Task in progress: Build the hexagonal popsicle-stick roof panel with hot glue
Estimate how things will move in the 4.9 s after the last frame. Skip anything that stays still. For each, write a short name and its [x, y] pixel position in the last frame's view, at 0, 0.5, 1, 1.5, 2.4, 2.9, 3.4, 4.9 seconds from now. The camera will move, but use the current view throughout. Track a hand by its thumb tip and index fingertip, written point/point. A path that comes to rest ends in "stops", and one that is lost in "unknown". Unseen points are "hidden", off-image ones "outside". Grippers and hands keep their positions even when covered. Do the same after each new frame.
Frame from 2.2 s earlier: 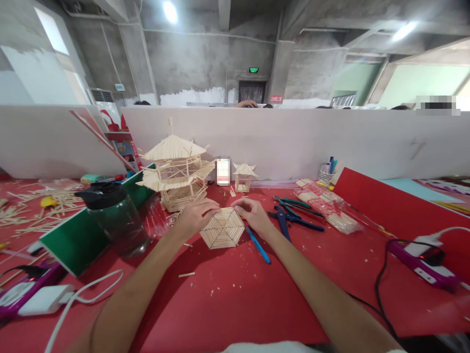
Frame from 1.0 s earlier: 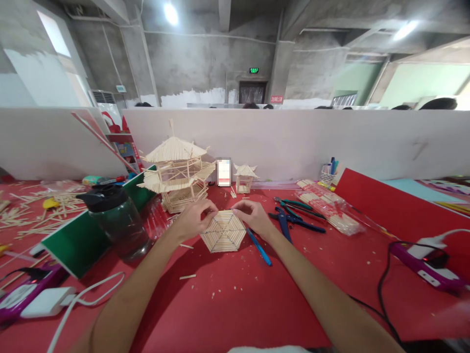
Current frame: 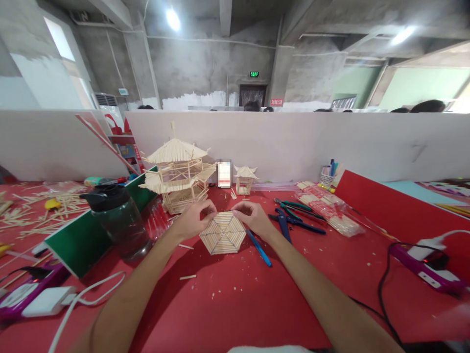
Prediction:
hexagonal wooden stick panel: [222, 233] [223, 234] [223, 236] [240, 215] [218, 232] [219, 232] [219, 233] [218, 224]
blue hot glue gun: hidden hidden hidden hidden [249, 221] [247, 214] [257, 190] [253, 202]
thin wooden stick: [225, 212] [225, 212] [221, 215] [218, 233] hidden hidden hidden hidden
left hand: [215, 213]/[215, 216] [216, 214]/[216, 216] [202, 215]/[203, 219] [208, 232]/[211, 234] [217, 217]/[215, 215] [217, 216]/[214, 216] [220, 222]/[215, 220] [217, 211]/[208, 209]
right hand: [233, 212]/[233, 213] [233, 213]/[232, 212] [234, 214]/[233, 214] [255, 198]/[255, 195] [240, 206]/[239, 204] [248, 220]/[255, 225] [251, 201]/[250, 202] [245, 207]/[250, 213]

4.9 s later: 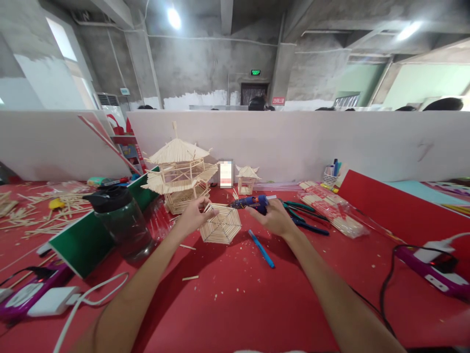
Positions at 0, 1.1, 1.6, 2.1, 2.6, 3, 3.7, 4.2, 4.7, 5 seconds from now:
hexagonal wooden stick panel: [220, 225] [219, 222] [219, 222] [218, 222] [219, 222] [219, 223] [209, 202] [213, 209] stops
blue hot glue gun: [256, 203] [260, 201] [261, 200] [261, 200] [261, 197] [263, 196] [258, 196] [264, 187] [255, 199] [250, 212]
left hand: [219, 212]/[210, 210] [217, 210]/[209, 207] [217, 210]/[208, 208] [217, 210]/[208, 208] [217, 210]/[209, 208] [218, 210]/[208, 208] [200, 191]/[194, 189] [207, 199]/[199, 196] stops
right hand: [247, 207]/[253, 214] [255, 205]/[255, 206] [254, 205]/[257, 209] [254, 205]/[256, 209] [254, 202]/[256, 207] [256, 203]/[261, 209] [262, 214]/[260, 207] [264, 205]/[264, 196] [256, 209]/[256, 210] [252, 219]/[256, 217]

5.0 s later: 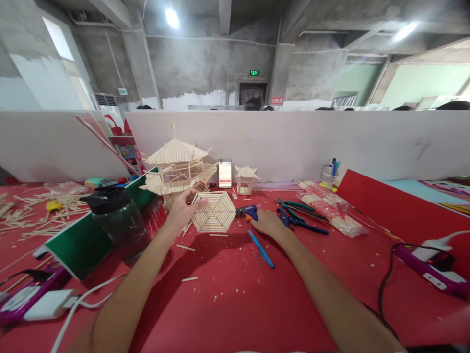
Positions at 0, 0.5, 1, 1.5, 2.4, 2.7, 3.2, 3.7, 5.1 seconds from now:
hexagonal wooden stick panel: [214, 213] [210, 207] [208, 207] [222, 218] [227, 225] [227, 225] [228, 226] [227, 230] [226, 232]
thin wooden stick: [218, 234] [218, 234] [220, 239] [239, 203] [228, 206] [228, 205] [227, 206] hidden hidden
left hand: [208, 202]/[201, 198] [204, 197]/[197, 193] [201, 196]/[195, 192] [217, 207]/[209, 205] [225, 214]/[217, 211] [225, 213]/[216, 210] [223, 211]/[220, 203] [225, 213]/[226, 213] [224, 212]/[220, 214]
right hand: [251, 219]/[255, 217] [226, 237]/[228, 231] [231, 235]/[228, 237] [243, 205]/[243, 208] [239, 206]/[234, 209] [239, 204]/[234, 205] [234, 218]/[231, 207] [231, 220]/[228, 214] [230, 221]/[227, 216]

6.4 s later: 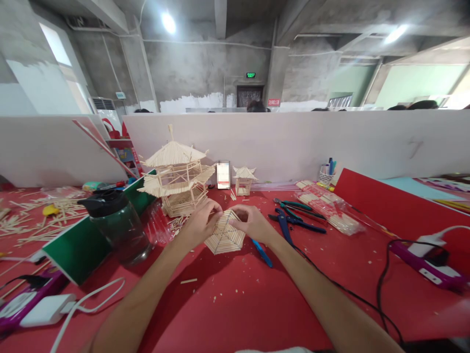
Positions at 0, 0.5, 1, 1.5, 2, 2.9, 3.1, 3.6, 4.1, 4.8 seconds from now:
hexagonal wooden stick panel: [225, 232] [230, 226] [227, 227] [226, 229] [226, 230] [227, 229] [227, 223] [217, 226] [219, 233] [220, 239]
left hand: [224, 212]/[222, 215] [202, 200]/[200, 203] [220, 205]/[222, 212] [220, 209]/[221, 215] [204, 199]/[209, 206] [204, 203]/[205, 213] [215, 215]/[215, 216] [212, 205]/[212, 206] [215, 211]/[216, 212] [218, 214]/[218, 216]
right hand: [229, 222]/[225, 217] [237, 215]/[236, 209] [233, 217]/[233, 211] [233, 218]/[232, 212] [236, 215]/[235, 213] [237, 217]/[238, 214] [238, 213]/[241, 211] [229, 229]/[228, 220] [231, 219]/[227, 219] [231, 220]/[228, 222]

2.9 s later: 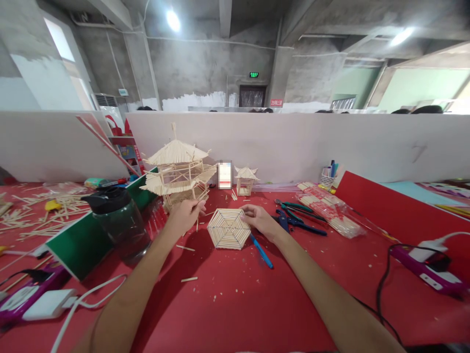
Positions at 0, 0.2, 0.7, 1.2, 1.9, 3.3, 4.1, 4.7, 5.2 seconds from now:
hexagonal wooden stick panel: [228, 228] [229, 223] [218, 226] [220, 233] [221, 238] [228, 236] stops
thin wooden stick: [186, 248] [186, 248] [186, 248] [186, 248] [186, 248] [186, 248] [186, 248] [215, 225] [234, 209]
left hand: [206, 202]/[206, 213] [217, 214]/[216, 216] [213, 205]/[213, 205] [216, 210]/[217, 211] [219, 214]/[220, 215] unknown
right hand: [238, 217]/[239, 214] [240, 214]/[242, 211] [230, 229]/[229, 220] [233, 219]/[228, 218] [232, 220]/[229, 222] [233, 220]/[234, 220] [234, 218]/[236, 220] [233, 217]/[233, 216] [232, 215]/[230, 216]

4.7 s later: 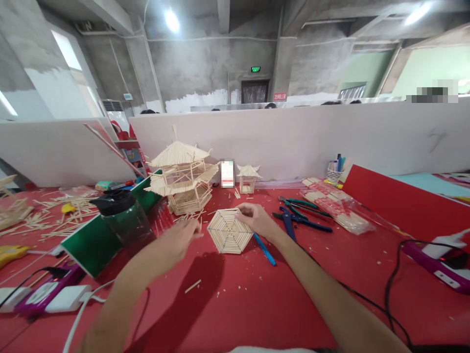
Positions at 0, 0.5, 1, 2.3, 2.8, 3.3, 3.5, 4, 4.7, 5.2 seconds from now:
hexagonal wooden stick panel: [230, 231] [231, 232] [232, 233] [231, 234] [230, 233] [229, 233] [228, 236] [218, 255] stops
thin wooden stick: [214, 225] [231, 209] [233, 210] [231, 209] [226, 211] [228, 210] [226, 206] [219, 202] [230, 212] [226, 210]
right hand: [234, 215]/[234, 215] [233, 214]/[232, 214] [232, 215]/[230, 215] [234, 216]/[232, 215] [235, 215]/[233, 214] [235, 214]/[234, 214] [233, 218]/[232, 215] [227, 232]/[225, 226] [234, 216]/[235, 228] [265, 214]/[277, 209]

